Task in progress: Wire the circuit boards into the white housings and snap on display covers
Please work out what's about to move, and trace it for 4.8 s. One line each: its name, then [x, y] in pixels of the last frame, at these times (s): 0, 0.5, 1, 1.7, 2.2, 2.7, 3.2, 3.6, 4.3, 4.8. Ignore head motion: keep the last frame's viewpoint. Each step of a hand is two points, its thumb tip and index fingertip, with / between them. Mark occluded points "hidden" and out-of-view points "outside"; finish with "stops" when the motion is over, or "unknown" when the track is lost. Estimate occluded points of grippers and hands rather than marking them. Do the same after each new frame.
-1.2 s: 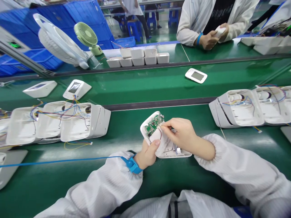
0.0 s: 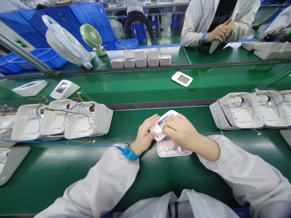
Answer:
white display cover with circuit board: [164, 124] [154, 126] [153, 127] [156, 126] [158, 126] [157, 129] stops
white display cover with circuit board: [182, 79] [182, 79] [182, 79] [182, 79] [182, 79] [182, 79] [135, 80] [129, 107] [136, 112] [136, 112]
left hand: [155, 133]/[160, 117] [161, 144]/[157, 117] [155, 147]/[159, 122] [159, 142]/[163, 122] [160, 141]/[165, 122] [160, 146]/[160, 117] [161, 148]/[158, 117] [160, 148]/[159, 117] [159, 145]/[160, 118] [162, 149]/[160, 120]
right hand: [166, 129]/[165, 135] [171, 130]/[174, 134] [163, 129]/[164, 129] [163, 129]/[165, 132] [162, 130]/[166, 131] [164, 100]/[166, 99] [146, 84]/[151, 81] [141, 98]/[142, 96] [167, 113]/[167, 118] [170, 144]/[168, 145]

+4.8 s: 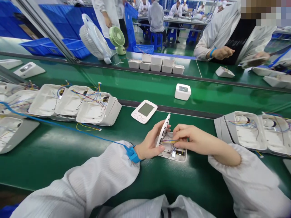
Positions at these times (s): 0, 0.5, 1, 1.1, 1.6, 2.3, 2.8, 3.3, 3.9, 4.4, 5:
white display cover with circuit board: [163, 130] [162, 129] [165, 130] [164, 129] [170, 145] [175, 144] [169, 132] [168, 134] [169, 137] [170, 137] [169, 132]
white housing with wires: [173, 150] [173, 150] [173, 150] [173, 150] [173, 150] [172, 133] [172, 123] [168, 125] [170, 129] [170, 127] [169, 122]
left hand: [164, 150]/[167, 122] [164, 150]/[166, 122] [167, 149]/[167, 122] [169, 148]/[167, 122] [165, 156]/[177, 134] [173, 165]/[179, 134] [172, 143]/[169, 122] [164, 128]/[165, 127] [167, 136]/[167, 129] [166, 131]/[169, 128] [164, 127]/[167, 129]
right hand: [173, 147]/[171, 148] [172, 149]/[171, 151] [170, 139]/[169, 140] [170, 138]/[169, 139] [173, 138]/[170, 138] [171, 123]/[170, 122] [169, 122]/[173, 112] [175, 123]/[172, 115] [176, 125]/[173, 121] [177, 120]/[174, 117] [170, 124]/[172, 120]

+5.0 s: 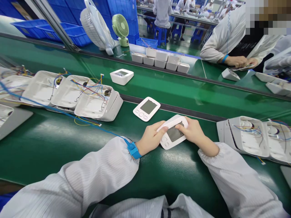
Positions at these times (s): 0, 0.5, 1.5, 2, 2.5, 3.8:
white display cover with circuit board: [174, 133] [171, 122] [169, 134] hidden hidden [192, 88]
white housing with wires: [173, 122] [172, 124] [169, 128] [168, 128] [176, 107] [180, 94]
white display cover with circuit board: [146, 109] [146, 109] [146, 109] [146, 109] [146, 109] [157, 109]
left hand: [168, 127]/[170, 129] [157, 117]/[162, 116] [173, 141]/[170, 118] [172, 136]/[168, 122] [166, 128]/[165, 112] [157, 112]/[161, 99]
right hand: [174, 124]/[175, 120] [179, 122]/[175, 114] [171, 137]/[170, 124] [172, 135]/[168, 126] [178, 118]/[183, 108] [186, 118]/[184, 116]

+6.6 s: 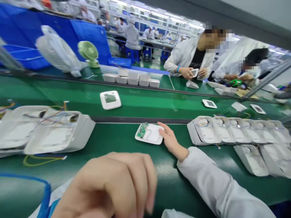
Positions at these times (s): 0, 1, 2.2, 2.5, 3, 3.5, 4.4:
white display cover with circuit board: [150, 133] [147, 136] [139, 138] [143, 141] [145, 143] [147, 142] [146, 141]
white housing with wires: [206, 130] [207, 130] [154, 155] stops
left hand: [131, 184]/[139, 200] [145, 130]/[154, 130] [140, 139]/[147, 131] [144, 146]/[150, 133] [147, 149]/[150, 134] [148, 149]/[152, 139] [148, 146]/[154, 141]
right hand: [159, 129]/[158, 123] [206, 117]/[203, 116] [154, 133]/[158, 140] [150, 144]/[150, 143] [153, 141]/[153, 144] [153, 138]/[154, 143] [152, 138]/[152, 140]

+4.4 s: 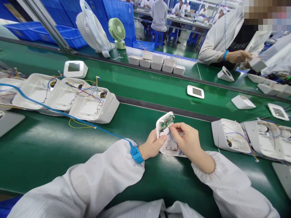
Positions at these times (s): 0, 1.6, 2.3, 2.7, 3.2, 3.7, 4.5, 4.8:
white display cover with circuit board: [165, 129] [166, 129] [166, 133] [164, 129] [169, 133] [168, 134] [171, 136] [171, 137]
white display cover with circuit board: [196, 92] [196, 92] [196, 92] [196, 92] [196, 92] [145, 81] [127, 118] [127, 118]
white housing with wires: [243, 102] [243, 102] [243, 102] [243, 102] [243, 102] [243, 102] [186, 91] [168, 94]
right hand: [172, 127]/[170, 129] [173, 126]/[172, 128] [172, 128]/[173, 115] [173, 129]/[177, 110] [170, 94]/[172, 98] [153, 87]/[153, 84] [183, 97]/[186, 95] [170, 101]/[172, 98]

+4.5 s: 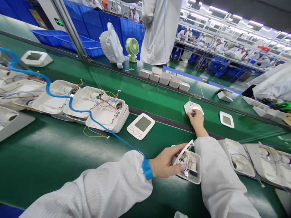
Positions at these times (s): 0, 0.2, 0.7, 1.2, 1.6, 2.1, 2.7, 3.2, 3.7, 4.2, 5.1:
white display cover with circuit board: [184, 153] [184, 154] [186, 165] [186, 162] [186, 162] [184, 161] [185, 163] [178, 154] stops
white housing with wires: [194, 109] [178, 111] [143, 120] stops
white display cover with circuit board: [227, 120] [227, 120] [227, 120] [214, 114] [197, 107] [167, 132] [180, 134] stops
left hand: [185, 169]/[190, 145] [184, 170]/[190, 145] [185, 180]/[194, 153] [187, 176]/[194, 154] [187, 176]/[195, 157] [185, 175]/[193, 158] [177, 153]/[186, 146] [181, 178]/[183, 147] [178, 178]/[182, 150] [178, 179]/[182, 149] [179, 178]/[183, 148]
right hand: [189, 113]/[191, 111] [178, 116]/[180, 113] [154, 127]/[153, 120] [201, 113]/[211, 110] [200, 113]/[199, 109] [166, 141]/[164, 133] [191, 147]/[193, 155] [189, 161]/[190, 164] [186, 161]/[182, 160] [177, 157]/[177, 156] [179, 155]/[178, 157]

